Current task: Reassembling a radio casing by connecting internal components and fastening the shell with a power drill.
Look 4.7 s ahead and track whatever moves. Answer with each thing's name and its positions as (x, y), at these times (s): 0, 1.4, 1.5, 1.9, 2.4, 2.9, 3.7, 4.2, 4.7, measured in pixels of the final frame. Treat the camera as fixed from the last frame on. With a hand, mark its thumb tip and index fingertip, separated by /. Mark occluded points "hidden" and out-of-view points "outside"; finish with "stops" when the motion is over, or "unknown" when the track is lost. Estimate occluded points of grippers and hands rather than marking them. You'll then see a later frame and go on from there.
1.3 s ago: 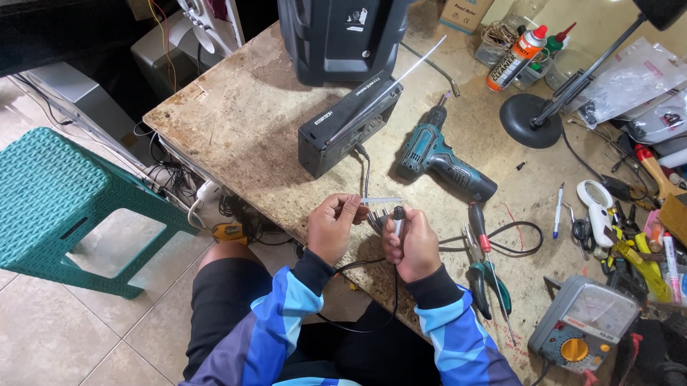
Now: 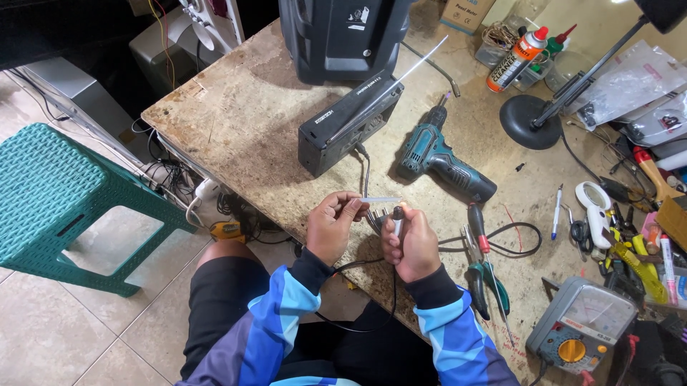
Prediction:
translucent hot glue stick: (375, 199) (375, 201) (375, 201) (375, 201) (377, 200) (442, 231) (424, 262) (381, 298) (377, 297)
white lighter with black top: (398, 222) (399, 222) (399, 222) (397, 222) (446, 233) stops
black power cord with plug: (380, 226) (380, 226) (380, 226) (380, 226) (380, 226) (390, 231) (370, 257) (364, 275) (364, 275)
left hand: (358, 198)/(360, 196) (358, 196)/(362, 201) (358, 196)/(362, 201) (356, 192)/(361, 204) (358, 193)/(367, 211) (384, 219)/(392, 212) (365, 286)/(359, 280) (357, 309)/(354, 304) (357, 310)/(354, 306)
right hand: (405, 207)/(391, 226) (407, 206)/(391, 226) (406, 206)/(391, 226) (406, 207)/(389, 226) (435, 227)/(441, 222) (438, 234)/(433, 228) (427, 271)/(419, 262) (384, 303)/(385, 295) (379, 302)/(380, 294)

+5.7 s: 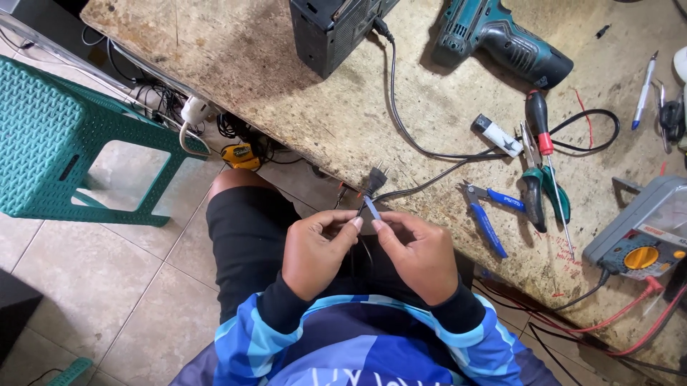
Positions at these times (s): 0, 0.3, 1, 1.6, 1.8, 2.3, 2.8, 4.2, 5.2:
translucent hot glue stick: (375, 212) (364, 213) (368, 217) (367, 217) (369, 218) (365, 221) (373, 222) (376, 221) (411, 223)
left hand: (356, 224)/(358, 214) (345, 225)/(348, 218) (346, 224)/(349, 220) (351, 228)/(351, 222) (348, 225)/(352, 222) (350, 226)/(355, 224) (354, 228)/(357, 226) (356, 229)/(365, 229) (390, 238)/(393, 233)
right hand: (377, 223)/(377, 215) (368, 223)/(368, 215) (371, 226)/(371, 220) (368, 223)/(373, 217) (373, 224)/(378, 220) (371, 226)/(368, 224) (377, 231)/(379, 225) (380, 227)/(384, 223) (419, 232)/(408, 238)

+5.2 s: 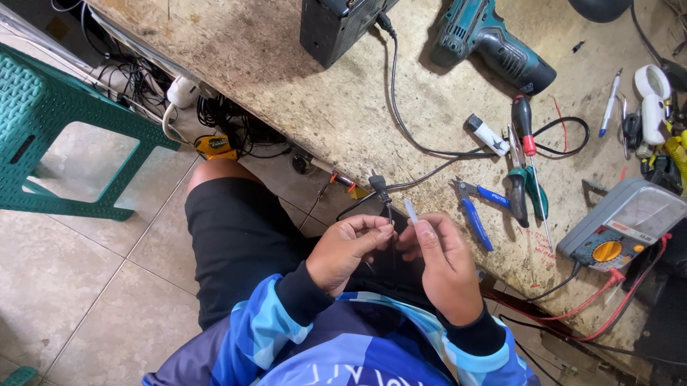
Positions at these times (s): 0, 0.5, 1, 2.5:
translucent hot glue stick: (413, 216) (420, 210) (437, 192) (398, 210)
black power cord with plug: (381, 190) (387, 189) (381, 188) (365, 196)
left hand: (389, 231)/(391, 227) (376, 208)/(379, 195) (382, 191)/(386, 175) (367, 178)/(369, 164)
right hand: (422, 224)/(409, 230) (429, 219)/(416, 226) (446, 202)/(433, 206) (405, 219)/(409, 205)

